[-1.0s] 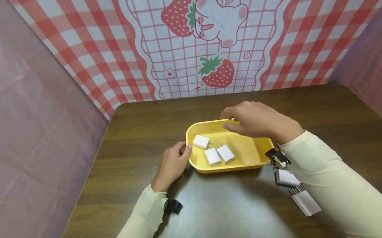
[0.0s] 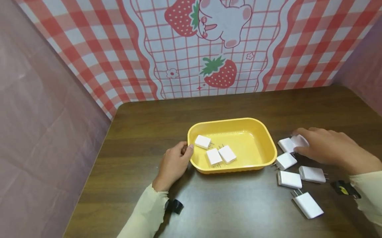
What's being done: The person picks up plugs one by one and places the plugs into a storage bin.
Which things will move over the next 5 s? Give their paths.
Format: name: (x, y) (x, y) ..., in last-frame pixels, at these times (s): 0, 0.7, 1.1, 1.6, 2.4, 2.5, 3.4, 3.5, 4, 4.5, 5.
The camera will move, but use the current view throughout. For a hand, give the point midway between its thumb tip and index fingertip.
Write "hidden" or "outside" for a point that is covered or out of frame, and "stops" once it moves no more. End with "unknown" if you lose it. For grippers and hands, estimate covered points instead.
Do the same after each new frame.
white plug charger: (300, 141) (304, 147) (303, 151) (302, 152) (299, 138) (296, 135) (274, 131) (273, 130) (262, 130) (249, 131) (239, 132)
right hand: (297, 145) (306, 146) (302, 149) (299, 153) (297, 138) (294, 135) (273, 131) (272, 130) (260, 131) (247, 132) (237, 134)

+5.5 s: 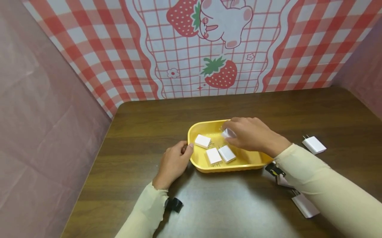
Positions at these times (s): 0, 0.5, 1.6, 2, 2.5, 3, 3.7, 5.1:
right hand: (226, 136) (227, 133) (259, 129) (281, 136) (304, 145) (311, 148) stops

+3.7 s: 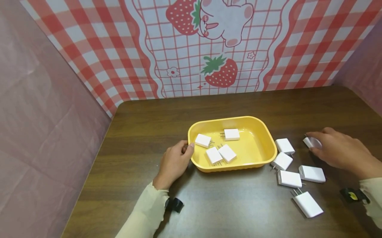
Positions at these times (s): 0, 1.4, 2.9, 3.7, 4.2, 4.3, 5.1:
white plug charger: (313, 143) (312, 143) (314, 144) (317, 144) (311, 134) (309, 132) (281, 119)
right hand: (314, 144) (313, 145) (314, 146) (318, 143) (310, 132) (307, 130) (281, 120)

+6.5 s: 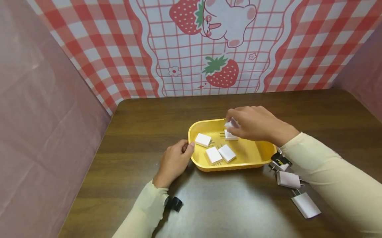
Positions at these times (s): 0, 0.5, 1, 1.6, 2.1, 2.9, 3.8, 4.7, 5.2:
white plug charger: (232, 124) (221, 128) (214, 132) stops
right hand: (231, 128) (221, 130) (215, 133) (223, 128) (242, 124) (285, 147) (302, 171) (305, 175) (306, 175)

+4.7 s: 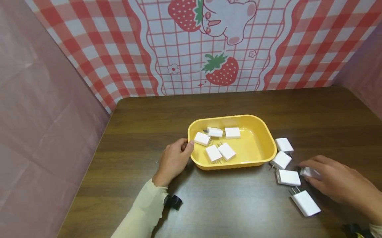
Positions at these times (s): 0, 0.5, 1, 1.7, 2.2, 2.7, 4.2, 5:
white plug charger: (310, 173) (311, 172) (312, 171) (313, 166) (314, 162) (313, 159) (279, 137) (235, 133)
right hand: (305, 174) (306, 174) (309, 173) (309, 167) (309, 161) (308, 158) (277, 139) (232, 135)

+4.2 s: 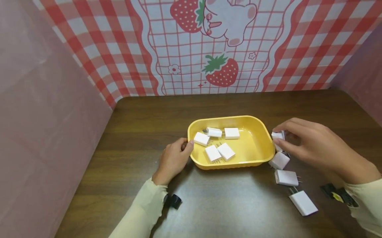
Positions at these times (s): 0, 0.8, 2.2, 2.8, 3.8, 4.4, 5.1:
white plug charger: (278, 138) (234, 133) (201, 155) stops
right hand: (276, 139) (232, 135) (204, 155) (220, 147) (270, 144) (292, 153) (295, 155)

